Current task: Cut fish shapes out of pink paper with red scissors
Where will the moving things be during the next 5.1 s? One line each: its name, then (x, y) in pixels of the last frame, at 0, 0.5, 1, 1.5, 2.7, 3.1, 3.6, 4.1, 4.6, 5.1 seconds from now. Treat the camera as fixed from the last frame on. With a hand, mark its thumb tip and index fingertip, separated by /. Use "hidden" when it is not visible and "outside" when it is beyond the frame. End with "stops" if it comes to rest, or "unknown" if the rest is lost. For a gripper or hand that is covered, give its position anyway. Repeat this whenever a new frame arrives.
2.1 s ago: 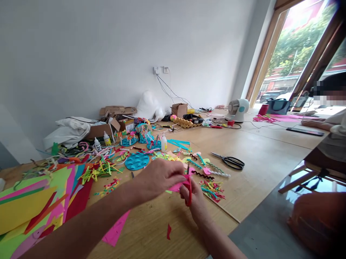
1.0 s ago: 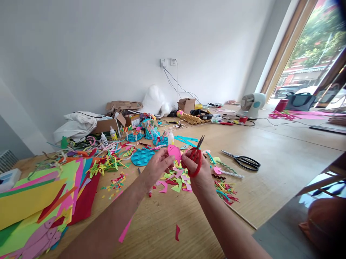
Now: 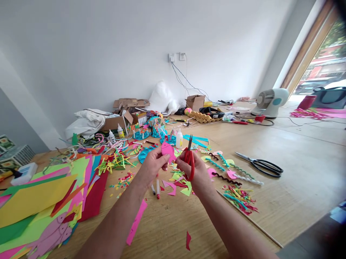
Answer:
red scissors: (189, 159) (192, 163) (186, 167) (183, 167) (195, 162) (191, 158) (190, 157) (190, 186) (190, 184) (193, 184)
pink paper fish cutout: (168, 152) (169, 154) (171, 155) (168, 148) (165, 148) (167, 150) (168, 147) (164, 144) (168, 146) (170, 146)
left hand: (172, 155)/(171, 157) (173, 157)/(170, 160) (174, 158)/(172, 160) (170, 153)/(171, 156) (166, 152)/(165, 156) (170, 155)/(170, 158) (175, 156)/(172, 160) (173, 152)/(172, 154) (177, 154)/(177, 157) (180, 155)/(180, 159)
right hand: (175, 160)/(181, 161) (179, 162)/(182, 161) (174, 166)/(179, 167) (172, 168)/(176, 170) (183, 158)/(182, 159) (174, 160)/(180, 158) (174, 158)/(180, 157) (178, 181)/(183, 194) (178, 176)/(182, 190) (180, 174)/(188, 192)

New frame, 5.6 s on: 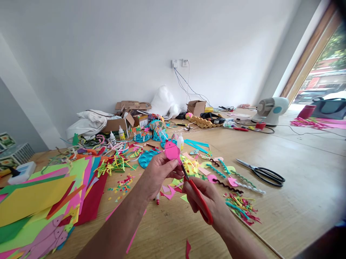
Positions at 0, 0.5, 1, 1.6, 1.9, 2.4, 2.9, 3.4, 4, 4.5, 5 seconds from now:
red scissors: (195, 191) (198, 193) (199, 195) (201, 198) (201, 198) (200, 197) (200, 198) (199, 198) (201, 203) (197, 205) (197, 203)
pink paper fish cutout: (172, 151) (175, 154) (177, 155) (178, 157) (178, 157) (178, 158) (179, 159) (178, 160) (177, 164) stops
left hand: (182, 161)/(182, 164) (184, 163)/(183, 167) (181, 164)/(182, 167) (182, 167)/(184, 169) (182, 167)/(185, 169) (182, 168)/(183, 172) (183, 170)/(184, 173) (183, 169)/(183, 175) (181, 166)/(178, 174) (183, 165)/(181, 165) (184, 165)/(181, 164)
right hand: (182, 181)/(188, 199) (182, 185)/(193, 201) (185, 188)/(195, 203) (185, 189)/(195, 204) (185, 189)/(195, 205) (184, 191)/(195, 206) (184, 193)/(197, 207) (184, 195)/(198, 207) (185, 195)/(201, 210) (184, 194)/(189, 210) (186, 191)/(184, 207)

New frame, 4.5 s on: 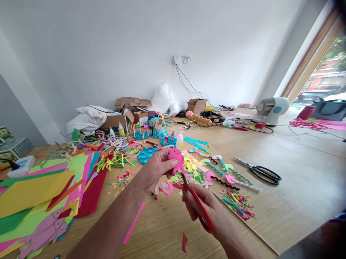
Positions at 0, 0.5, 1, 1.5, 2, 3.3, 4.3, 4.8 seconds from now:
red scissors: (195, 199) (195, 197) (195, 197) (195, 196) (197, 197) (201, 204) stops
pink paper fish cutout: (176, 159) (177, 159) (182, 164) (183, 166) (183, 168) (182, 175) (179, 172) (179, 173)
left hand: (182, 161)/(180, 161) (183, 161)/(180, 160) (190, 167)/(184, 165) (192, 169)/(186, 169) (190, 165)/(185, 170) (190, 172)/(183, 176) (185, 170)/(182, 173) (186, 171)/(182, 173)
right hand: (182, 189)/(187, 205) (184, 186)/(182, 202) (189, 184)/(183, 199) (188, 183)/(185, 198) (189, 183)/(187, 200) (189, 189)/(194, 207) (188, 190)/(190, 206) (186, 191)/(192, 206)

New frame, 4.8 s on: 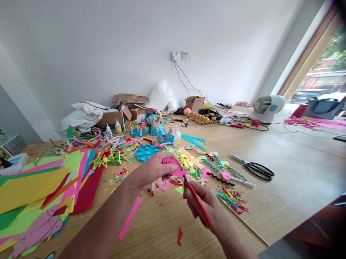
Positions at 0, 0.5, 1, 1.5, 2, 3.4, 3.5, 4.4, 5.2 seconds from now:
red scissors: (195, 199) (196, 199) (191, 197) (192, 197) (193, 199) (204, 170) (203, 170) (198, 206) (199, 209)
pink paper fish cutout: (175, 169) (175, 170) (183, 171) (186, 173) (188, 174) (189, 174) (189, 176) (68, 193) (33, 231)
left hand: (182, 167)/(178, 169) (180, 164)/(177, 169) (184, 166)/(181, 167) (186, 168)/(181, 171) (187, 168)/(182, 171) (186, 165)/(181, 170) (185, 168)/(180, 172) (71, 183)/(75, 184) (44, 210)/(56, 215)
right hand: (182, 187)/(188, 201) (182, 190)/(191, 202) (184, 184)/(181, 199) (185, 183)/(182, 199) (186, 184)/(183, 199) (188, 175)/(193, 171) (188, 177)/(193, 171) (190, 215)/(191, 214) (192, 223)/(191, 216)

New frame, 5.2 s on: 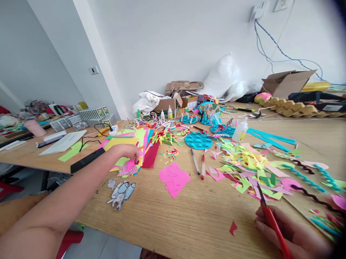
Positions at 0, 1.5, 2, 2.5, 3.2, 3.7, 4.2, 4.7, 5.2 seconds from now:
red scissors: (269, 217) (269, 216) (277, 209) (287, 200) (258, 151) (261, 156) (252, 158) (250, 158) (264, 157)
pink paper rectangle with fish outline: (169, 172) (169, 173) (168, 170) (188, 157) (232, 154) (228, 154) (227, 152) (229, 154) (226, 145)
left hand: (130, 158)/(135, 164) (172, 173)/(175, 167) (171, 169)/(175, 167) (192, 156)/(192, 157) (231, 138)/(227, 141) unknown
right hand: (254, 226)/(252, 218) (253, 218)/(255, 219) unknown

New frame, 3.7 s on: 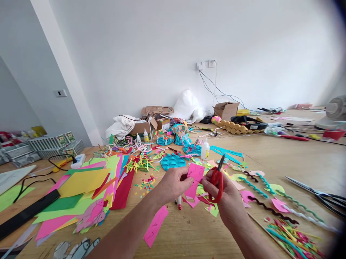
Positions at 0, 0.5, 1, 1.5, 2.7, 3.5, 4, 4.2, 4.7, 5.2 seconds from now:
red scissors: (217, 179) (212, 182) (211, 182) (219, 180) (225, 172) (220, 166) (226, 217) (223, 220) (220, 216) (220, 215)
pink paper rectangle with fish outline: (194, 180) (193, 178) (194, 181) (191, 171) (198, 181) (202, 170) (193, 161) stops
right hand: (201, 178)/(206, 176) (197, 183)/(202, 180) (196, 185)/(201, 181) (202, 179)/(207, 177) (213, 178)/(217, 175) (203, 173)/(211, 168) (212, 200)/(218, 219) (207, 204)/(216, 226) (203, 199)/(212, 219) (203, 199)/(212, 218)

